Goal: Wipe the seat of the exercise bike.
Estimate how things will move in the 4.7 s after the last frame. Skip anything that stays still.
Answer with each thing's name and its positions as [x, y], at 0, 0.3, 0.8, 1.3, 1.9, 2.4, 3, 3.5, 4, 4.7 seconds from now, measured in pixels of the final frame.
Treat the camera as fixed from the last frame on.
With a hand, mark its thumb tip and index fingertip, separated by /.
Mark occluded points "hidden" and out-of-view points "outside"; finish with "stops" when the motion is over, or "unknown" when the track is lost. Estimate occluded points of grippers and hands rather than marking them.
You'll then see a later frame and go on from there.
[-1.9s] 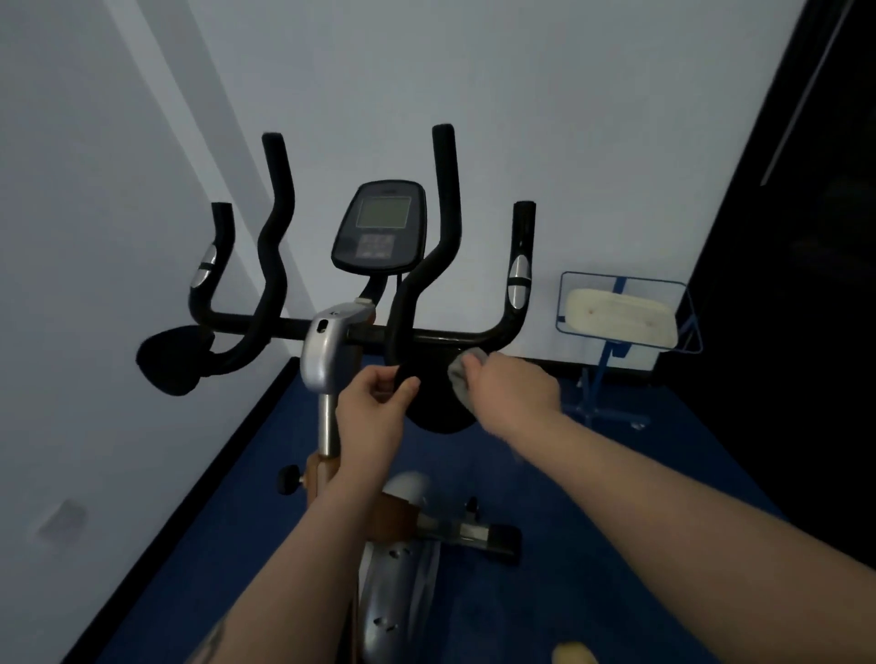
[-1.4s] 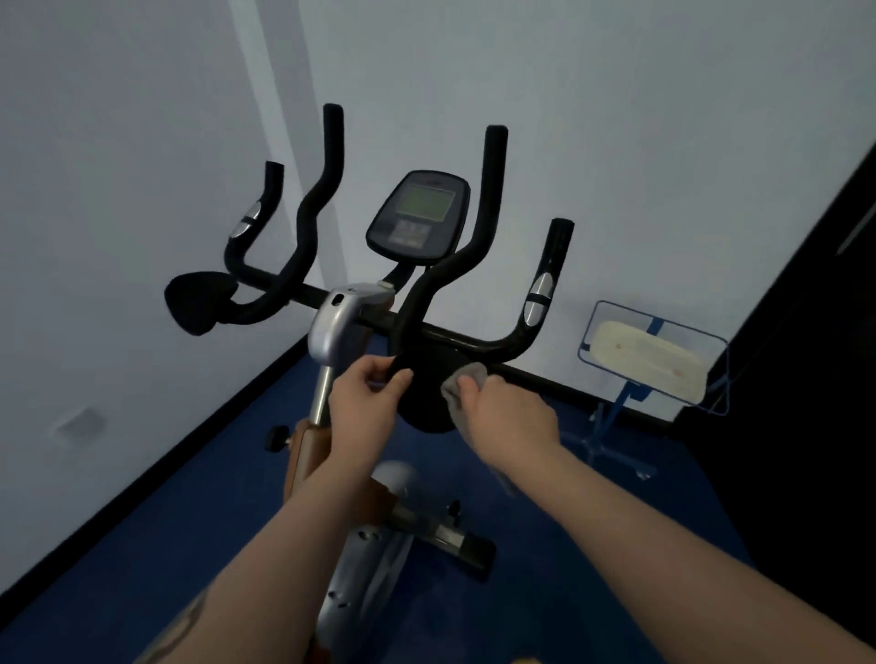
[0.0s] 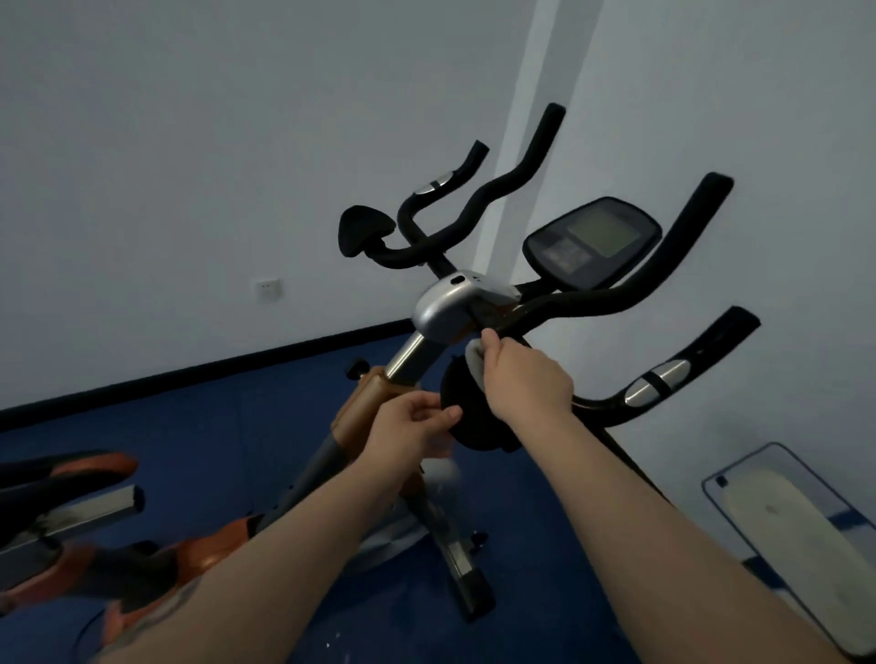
gray cleaning cloth: [476, 360] [501, 371] [511, 420] [510, 380] [501, 386] [489, 390] [459, 381] [489, 415] [600, 391] [542, 376]
left hand: [459, 413]/[454, 408] [465, 388]/[467, 365] [468, 373]/[481, 361] [467, 374]/[480, 358] [465, 374]/[481, 358] [447, 381]/[466, 368] [436, 436]/[455, 376] [439, 397]/[457, 360] [524, 384]/[493, 326] [519, 393]/[491, 332]
right hand: [490, 327]/[498, 354] [518, 361]/[523, 367] [513, 416]/[530, 432] [506, 383]/[518, 357] [496, 400]/[499, 380] [479, 400]/[480, 381] [449, 387]/[449, 375] [475, 419]/[476, 405] [599, 395]/[601, 377] [533, 370]/[547, 372]

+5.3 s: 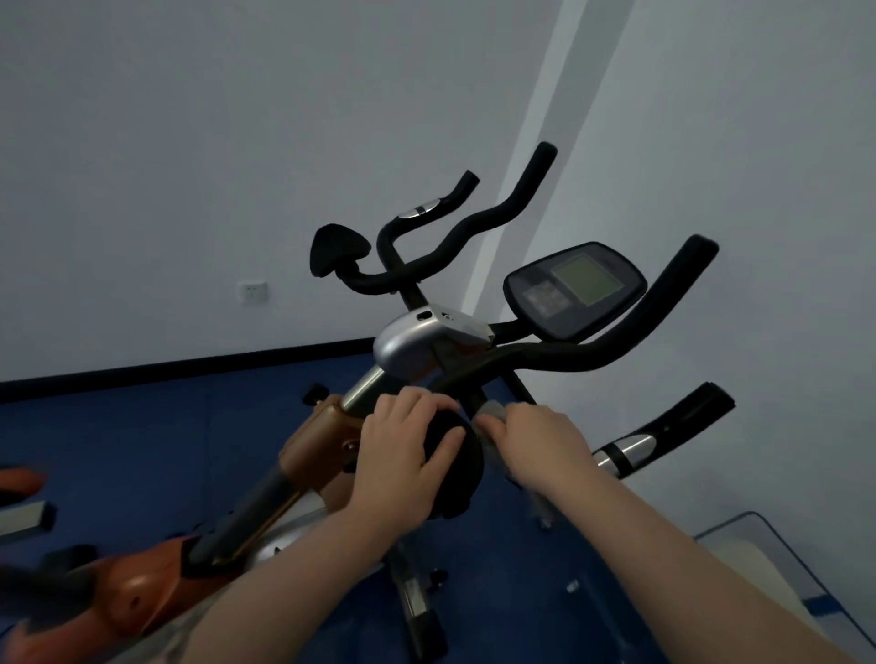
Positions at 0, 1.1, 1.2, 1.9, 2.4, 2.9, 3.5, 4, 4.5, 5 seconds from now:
gray cleaning cloth: [495, 426] [528, 467] [522, 469] [614, 447] [729, 369] [655, 439] [668, 404] [604, 438] [507, 454] [487, 421]
left hand: [459, 425]/[459, 408] [455, 426]/[460, 411] [457, 425]/[461, 408] [590, 433]/[599, 423] [574, 440]/[560, 482] [581, 439]/[562, 484] [575, 438]/[563, 482] [548, 464]/[550, 463] [462, 406]/[470, 389] [442, 397]/[439, 410]
right hand: [480, 412]/[496, 440] [537, 463]/[545, 464] [525, 469]/[536, 462] [633, 435]/[624, 418] [742, 356]/[730, 361] [686, 427]/[664, 411] [683, 400]/[680, 372] [620, 436]/[617, 432] [515, 455]/[523, 451] [486, 420]/[499, 421]

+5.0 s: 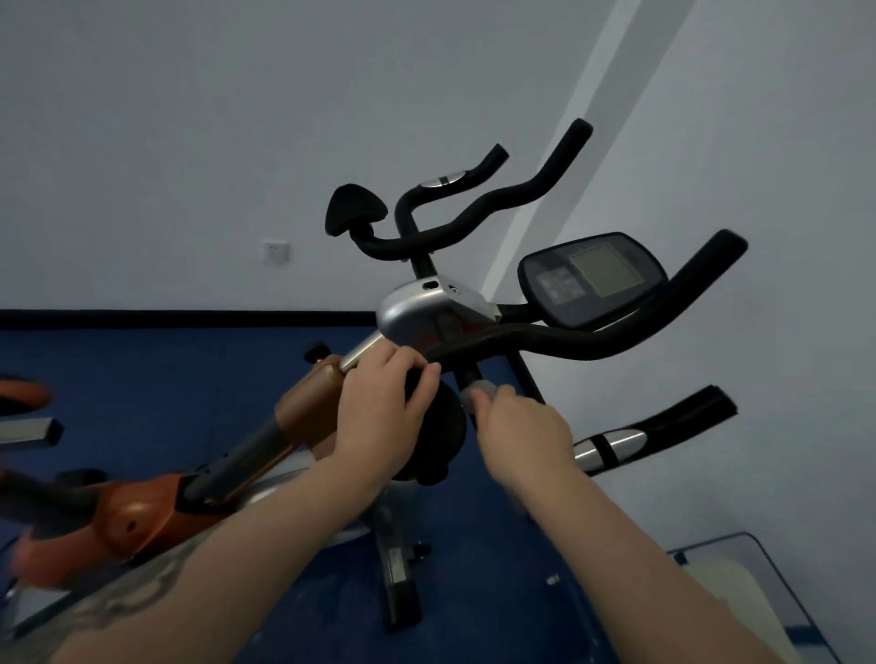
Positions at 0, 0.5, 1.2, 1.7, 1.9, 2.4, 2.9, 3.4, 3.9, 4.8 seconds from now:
gray cleaning cloth: [478, 397] [486, 407] [497, 431] [489, 418] [505, 445] [510, 441] [568, 459] [577, 440] [587, 445] [663, 394]
left hand: [433, 364]/[429, 378] [436, 368]/[434, 378] [433, 369]/[433, 376] [435, 369]/[434, 375] [434, 368]/[434, 375] [435, 365]/[435, 372] [478, 396]/[497, 386] [513, 403]/[522, 413] [512, 407]/[528, 423] [604, 423]/[574, 449]
right hand: [477, 395]/[491, 399] [474, 385]/[491, 402] [524, 414]/[529, 443] [472, 427]/[503, 427] [494, 460]/[519, 441] [461, 383]/[479, 394] [565, 459]/[585, 436] [574, 440]/[579, 429] [588, 443]/[594, 419] [680, 379]/[688, 372]

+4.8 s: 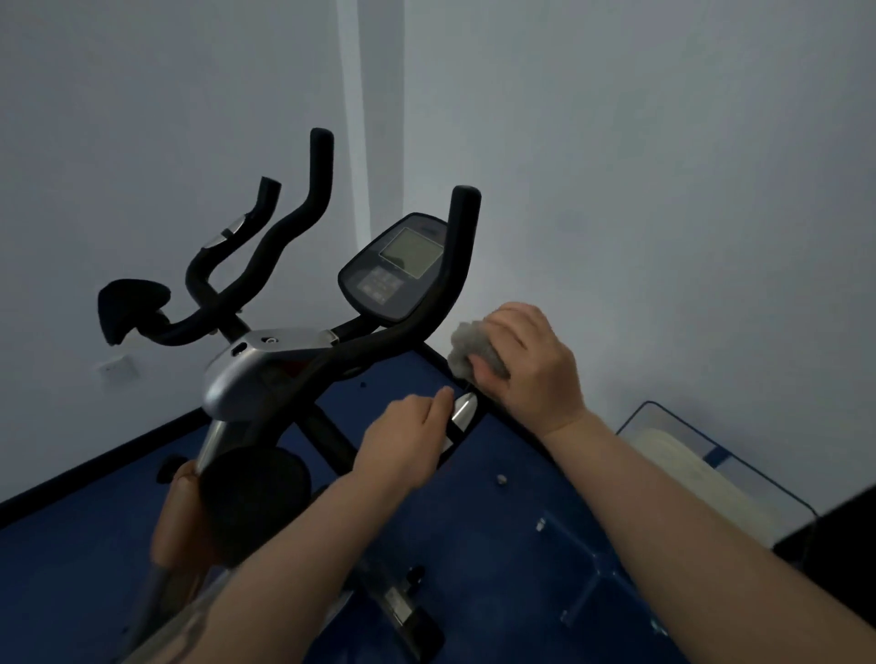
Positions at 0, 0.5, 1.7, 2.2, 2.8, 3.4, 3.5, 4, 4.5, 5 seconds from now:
gray cleaning cloth: [474, 350] [552, 347] [501, 339] [484, 334] [446, 430] [352, 460] [359, 459] [348, 444] [421, 450] [433, 419]
left hand: [449, 398]/[435, 435] [445, 384]/[435, 429] [427, 411]/[423, 399] [431, 398]/[423, 449] [285, 423]/[297, 418] [246, 440]/[235, 452] [246, 438]/[238, 452] [243, 442]/[248, 450] [282, 448]/[290, 437] [322, 456]/[327, 448]
right hand: [476, 333]/[486, 321] [588, 331]/[559, 332] [527, 317]/[498, 317] [484, 369]/[483, 356] [414, 450]/[396, 404] [354, 457]/[311, 422] [350, 461]/[347, 433] [314, 437]/[347, 418] [415, 446]/[434, 419] [425, 418]/[433, 405]

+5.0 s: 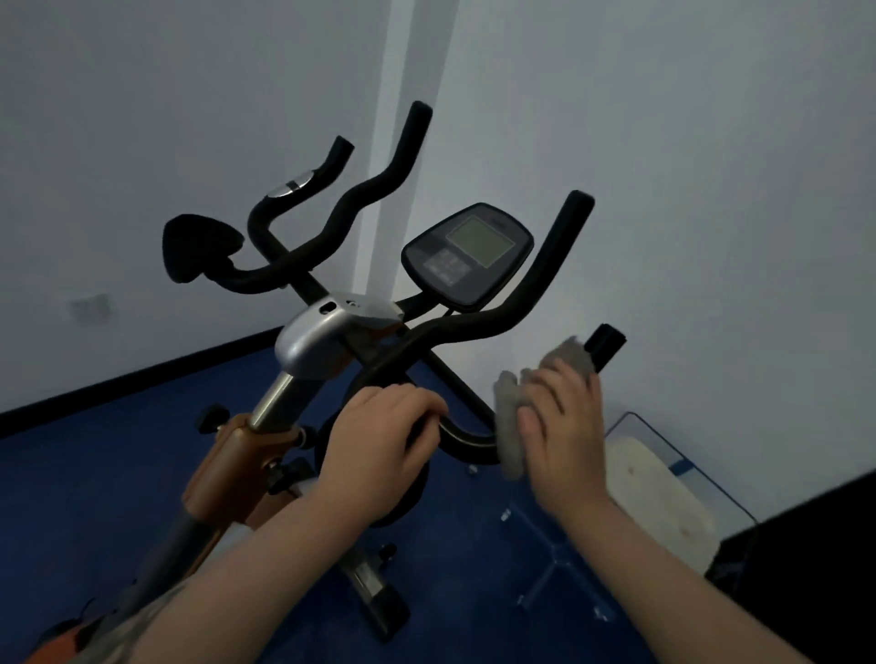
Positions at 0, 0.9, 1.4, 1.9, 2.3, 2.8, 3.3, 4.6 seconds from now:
gray cleaning cloth: [527, 401] [578, 333] [586, 334] [583, 335] [588, 327] [586, 329] [575, 343] [448, 430]
left hand: [432, 423]/[442, 416] [502, 412]/[495, 423] [501, 415]/[494, 423] [500, 414]/[493, 422] [502, 412]/[494, 420] [507, 410]/[493, 419] [503, 408]/[493, 418] [378, 400]/[380, 402]
right hand: [527, 399]/[521, 389] [554, 318]/[570, 333] [571, 323]/[577, 341] [567, 325]/[579, 346] [576, 322]/[582, 341] [570, 321]/[583, 343] [559, 341]/[587, 349] [442, 433]/[443, 410]

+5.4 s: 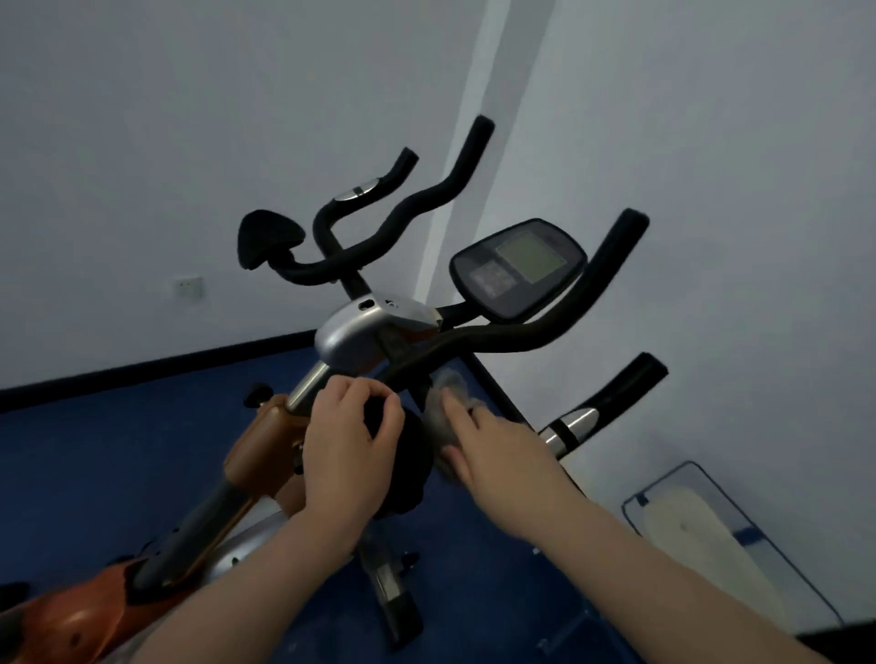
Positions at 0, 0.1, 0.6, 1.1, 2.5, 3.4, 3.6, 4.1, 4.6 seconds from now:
gray cleaning cloth: [446, 415] [470, 430] [578, 407] [613, 389] [511, 458] [511, 437] [436, 397] [424, 392] [450, 418]
left hand: [392, 399]/[396, 402] [391, 400]/[396, 402] [480, 404]/[497, 402] [471, 404]/[487, 402] [434, 399]/[446, 395] [403, 398]/[417, 391] [380, 391]/[394, 386] [357, 379]/[361, 389] [348, 382]/[352, 412]
right hand: [445, 440]/[444, 387] [477, 466]/[460, 431] [565, 419]/[567, 394] [612, 376]/[664, 373] [511, 434]/[535, 442] [459, 452]/[484, 435] [431, 392]/[449, 398] [421, 408]/[441, 386] [440, 409]/[452, 409]

